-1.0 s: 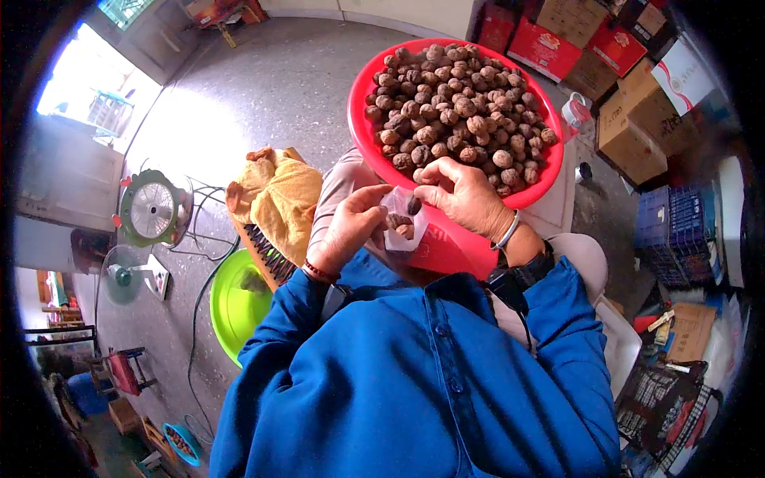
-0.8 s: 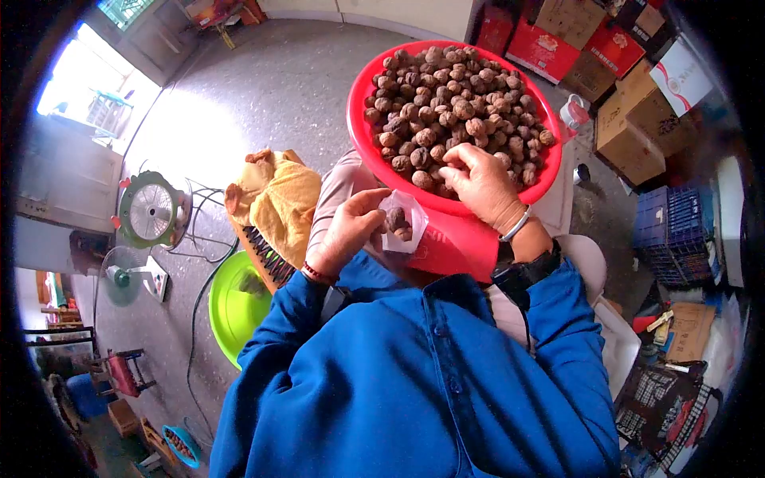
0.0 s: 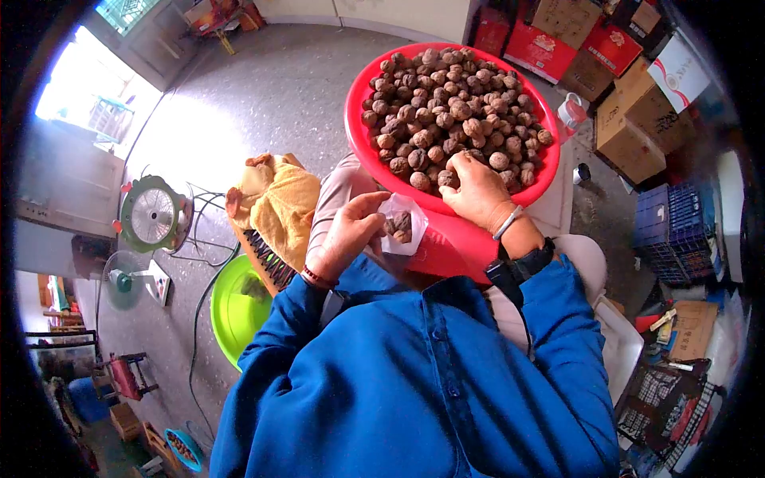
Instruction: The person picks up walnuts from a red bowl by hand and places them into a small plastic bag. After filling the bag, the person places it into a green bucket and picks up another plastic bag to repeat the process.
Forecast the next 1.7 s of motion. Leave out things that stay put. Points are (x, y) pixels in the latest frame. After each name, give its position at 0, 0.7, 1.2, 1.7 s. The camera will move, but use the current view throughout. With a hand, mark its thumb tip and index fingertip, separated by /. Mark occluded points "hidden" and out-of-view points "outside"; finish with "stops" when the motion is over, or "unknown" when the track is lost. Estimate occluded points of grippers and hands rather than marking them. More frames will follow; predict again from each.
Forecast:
brown walnut: (448, 179) (471, 158) (467, 158) (464, 159)
right hand: (446, 182)/(454, 168) (468, 157)/(473, 150) (466, 161)/(474, 147) (461, 163)/(470, 148)

